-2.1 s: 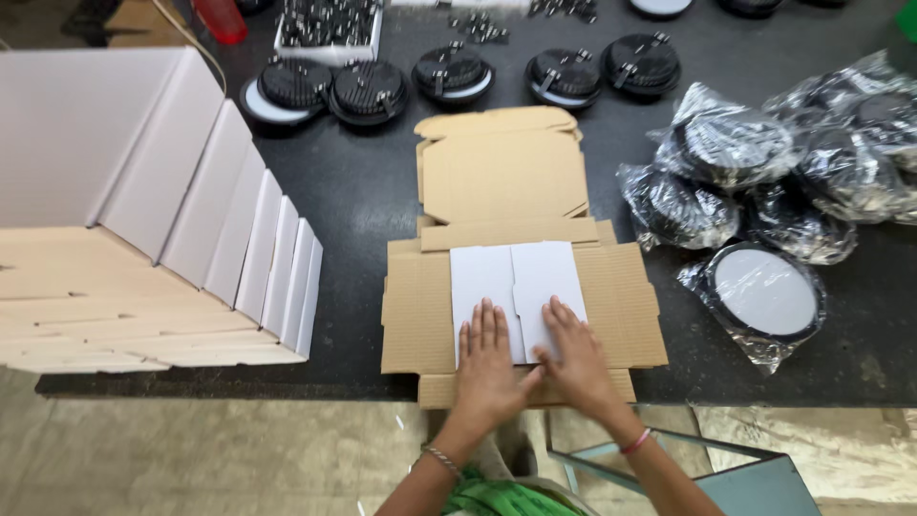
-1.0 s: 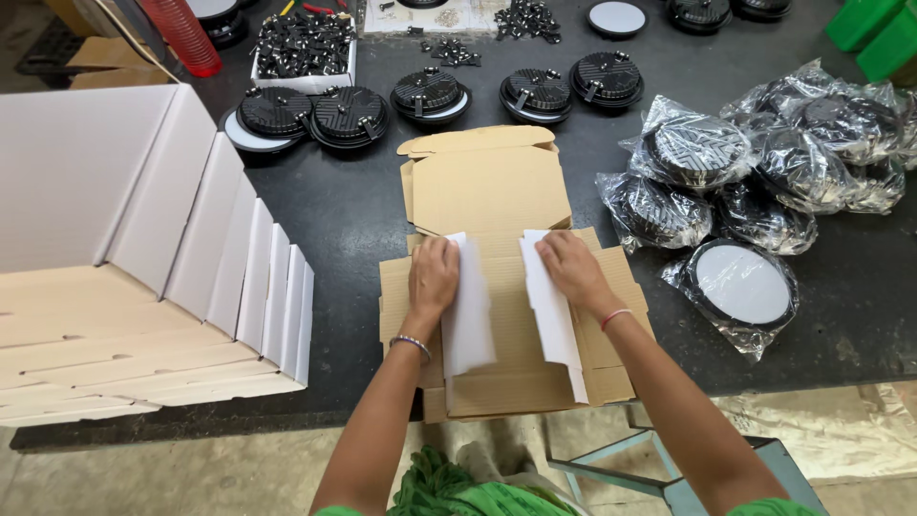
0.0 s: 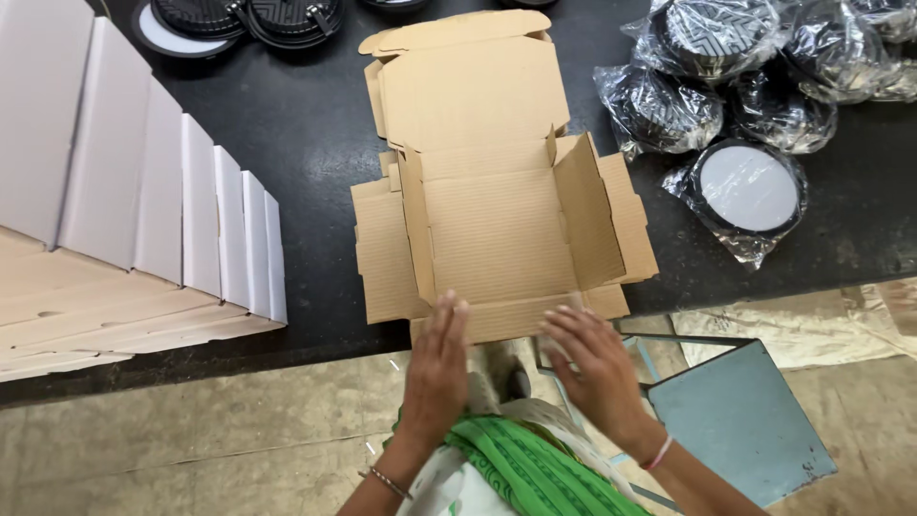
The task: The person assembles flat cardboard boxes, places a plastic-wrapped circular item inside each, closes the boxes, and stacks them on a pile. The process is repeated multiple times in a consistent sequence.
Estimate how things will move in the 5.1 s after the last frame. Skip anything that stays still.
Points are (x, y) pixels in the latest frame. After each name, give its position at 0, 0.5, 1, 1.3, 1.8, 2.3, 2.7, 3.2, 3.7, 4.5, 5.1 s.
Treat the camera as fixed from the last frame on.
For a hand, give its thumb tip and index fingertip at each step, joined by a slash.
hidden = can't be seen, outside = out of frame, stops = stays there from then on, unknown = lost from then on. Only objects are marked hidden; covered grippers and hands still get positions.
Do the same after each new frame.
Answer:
white and brown cardboard box: (490, 222) (495, 221) (501, 208) (499, 213) (504, 199) (499, 201) (487, 204) (482, 204) (491, 196) (481, 194) (478, 192)
left hand: (459, 344)/(459, 305) (384, 293)/(369, 263) (412, 133)/(430, 129) (411, 128)/(438, 135) (403, 172)/(401, 164) (457, 200)/(411, 186) (417, 206)/(403, 193) (414, 231)/(386, 193) (585, 259)/(548, 151) (525, 201)/(539, 152) (552, 194)/(572, 183)
right hand: (545, 353)/(543, 323) (528, 304)/(511, 293) (527, 296)/(513, 289) (525, 296)/(511, 288) (532, 308)/(497, 290) (500, 316)/(493, 288) (493, 317)/(488, 294) (491, 322)/(489, 297) (622, 185)/(585, 186) (551, 232)/(571, 214) (574, 226)/(587, 209)

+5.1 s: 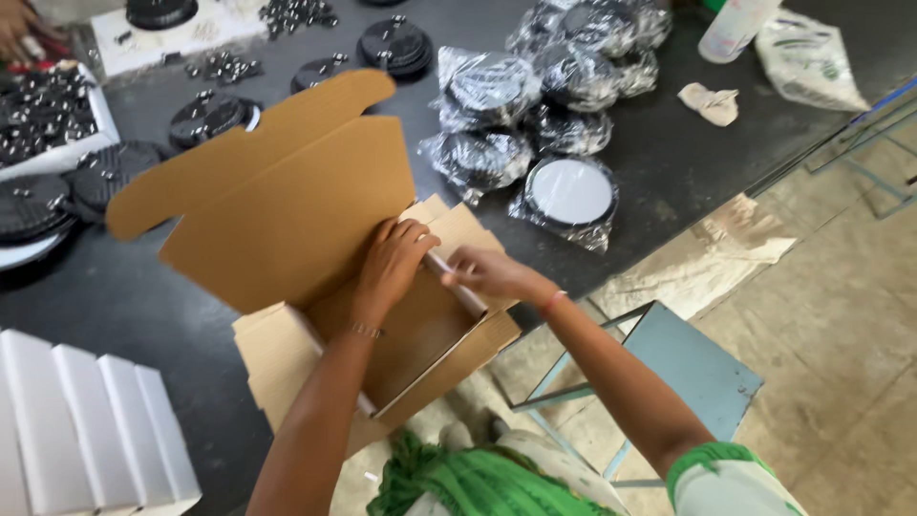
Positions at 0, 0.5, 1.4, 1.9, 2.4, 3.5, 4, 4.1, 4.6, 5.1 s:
white and brown cardboard box: (358, 280) (369, 283) (367, 281) (365, 290) (399, 325) (326, 251) (324, 246) (325, 245) (318, 247) (319, 238)
plastic-wrapped round light: (569, 193) (577, 181) (391, 320) (391, 320) hidden hidden hidden hidden hidden hidden
left hand: (422, 256)/(434, 241) (375, 320)/(371, 290) (253, 326)/(199, 323) (278, 258)/(235, 253) (390, 427)/(351, 365) (233, 249)/(232, 244) (209, 199)/(213, 216) (209, 201)/(213, 217) (222, 228)/(217, 233) (269, 272)/(232, 252)
right hand: (455, 274)/(461, 256) (585, 215)/(573, 200) (378, 226)/(379, 223) (392, 188)/(388, 152) (503, 324)/(454, 282) (404, 152)/(390, 141) (382, 130)/(375, 126) (385, 134)/(375, 126) (399, 162)/(379, 138) (407, 186)/(390, 156)

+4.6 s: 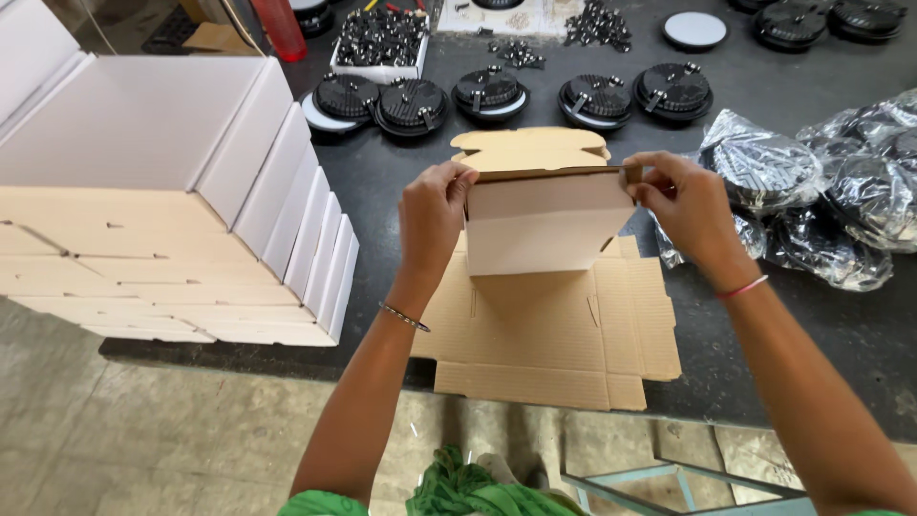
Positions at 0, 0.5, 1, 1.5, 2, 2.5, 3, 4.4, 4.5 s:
white and brown cardboard box: (542, 222) (551, 216) (548, 225) (314, 143) (15, 124) (30, 112) (190, 98) stops
white and brown cardboard box: (537, 304) (537, 304) (537, 304) (537, 304) (537, 304) (537, 304) (537, 304) (537, 283) (537, 286)
left hand: (473, 171)/(466, 173) (482, 221)/(470, 192) (511, 226)/(480, 189) (243, 221)/(220, 148) (225, 187)/(5, 139) (255, 190)/(41, 156) (394, 328)/(381, 309) (501, 355)/(490, 302) (534, 370)/(509, 313)
right hand: (633, 191)/(629, 163) (628, 214)/(632, 182) (675, 186)/(657, 183) (543, 79)/(502, 75) (268, 33)/(260, 24) (318, 49)/(328, 21) (548, 297)/(590, 263) (577, 348)/(596, 303) (537, 363)/(569, 309)

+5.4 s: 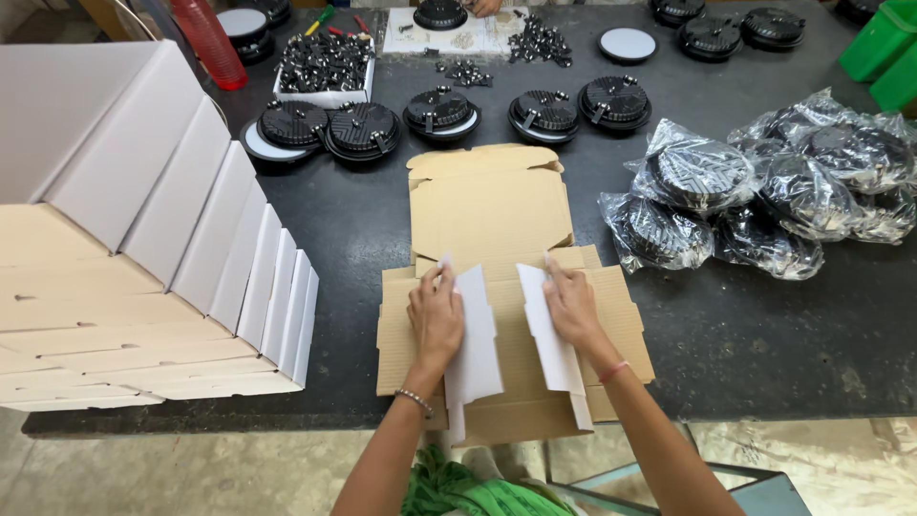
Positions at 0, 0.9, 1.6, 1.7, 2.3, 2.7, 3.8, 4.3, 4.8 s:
white and brown cardboard box: (504, 301) (501, 322) (505, 323) (504, 320) (505, 308) (511, 299) (505, 304) (491, 299) (494, 296)
left hand: (456, 290)/(442, 263) (351, 363)/(376, 365) (464, 425)/(462, 385) (465, 427)/(455, 390) (416, 252)/(442, 248) (416, 265)/(440, 277) (456, 319)/(423, 315) (430, 339)/(411, 307) (564, 351)/(523, 267)
right hand: (546, 284)/(551, 258) (672, 326)/(636, 332) (532, 443)/(519, 408) (542, 420)/(520, 398) (548, 394)/(534, 384) (541, 403)/(504, 379) (501, 413)/(504, 385) (498, 408)/(501, 391) (644, 290)/(624, 289)

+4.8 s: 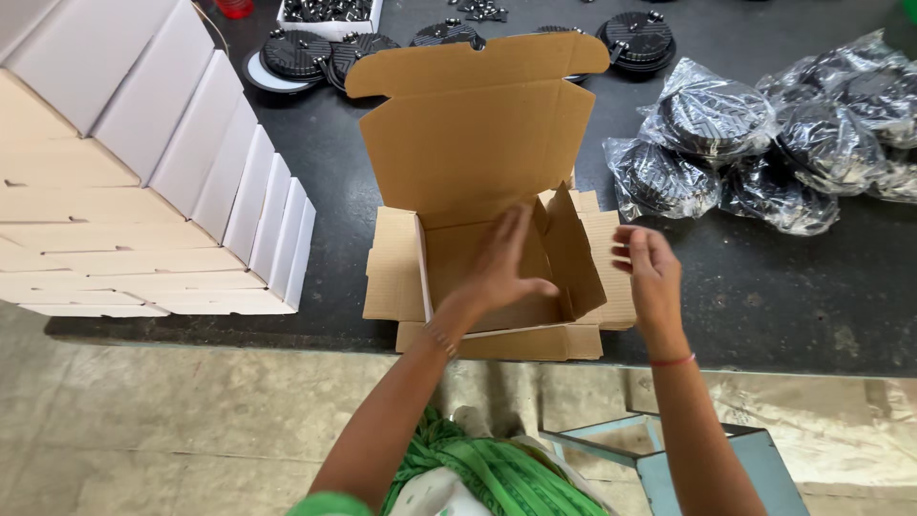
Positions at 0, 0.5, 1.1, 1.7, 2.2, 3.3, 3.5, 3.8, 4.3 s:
white and brown cardboard box: (487, 236) (491, 236) (488, 237) (484, 221) (486, 235) (489, 223) (491, 236) (500, 286) (495, 279)
plastic-wrapped round light: (712, 115) (712, 115) (712, 115) (712, 115) (716, 122) (481, 279) (481, 279) hidden hidden
left hand: (551, 292)/(517, 208) (573, 299)/(552, 226) (534, 245)/(560, 227) (529, 257)/(545, 223) (389, 308)/(388, 295) (409, 154)/(387, 147) (431, 199)/(407, 170) (407, 286)/(428, 280) (448, 353)/(434, 296)
right hand: (636, 234)/(617, 233) (585, 250)/(567, 248) (545, 275)/(564, 266) (693, 148)/(695, 152) (758, 129)/(782, 136) (561, 143)/(578, 139) (558, 201)/(562, 159) (590, 269)/(565, 257) (568, 337)/(559, 276)

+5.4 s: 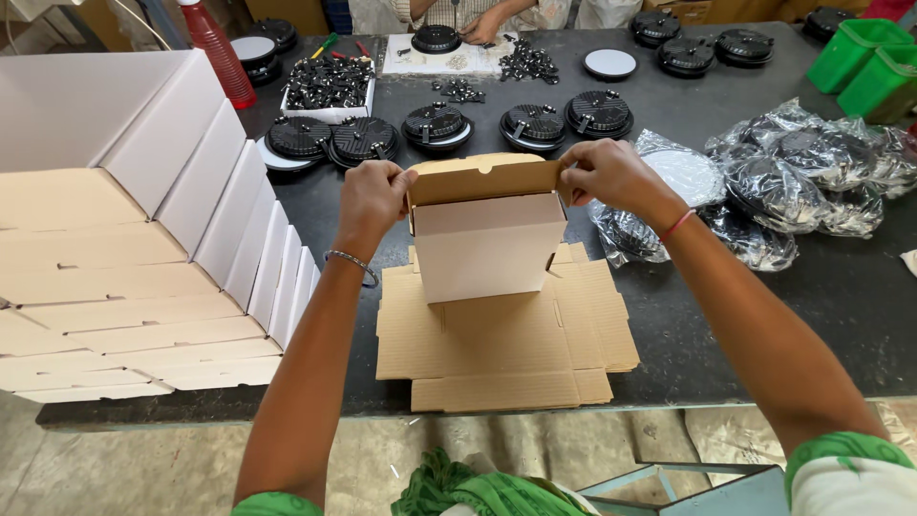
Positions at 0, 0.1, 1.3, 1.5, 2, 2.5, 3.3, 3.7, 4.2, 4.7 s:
white and brown cardboard box: (487, 241) (488, 241) (487, 251) (485, 250) (494, 238) (191, 73) (106, 79) (95, 89) (163, 110) (163, 110)
flat brown cardboard box blank: (502, 318) (502, 318) (502, 318) (502, 318) (502, 318) (502, 318) (502, 318) (502, 318) (502, 318) (509, 301)
left hand: (416, 170)/(409, 187) (416, 170)/(409, 187) (420, 243)/(419, 228) (424, 244)/(417, 235) (459, 245)/(426, 189) outside (176, 147)/outside (168, 153)/outside (394, 358)/(360, 340) (386, 377)/(369, 363)
right hand: (567, 173)/(564, 173) (567, 174)/(564, 172) (560, 225)/(559, 211) (564, 233)/(565, 218) (528, 322)/(523, 322) (453, 355)/(435, 351) (224, 26)/(211, 18) (220, 41)/(212, 13) (562, 272)/(592, 248) (658, 356)/(649, 340)

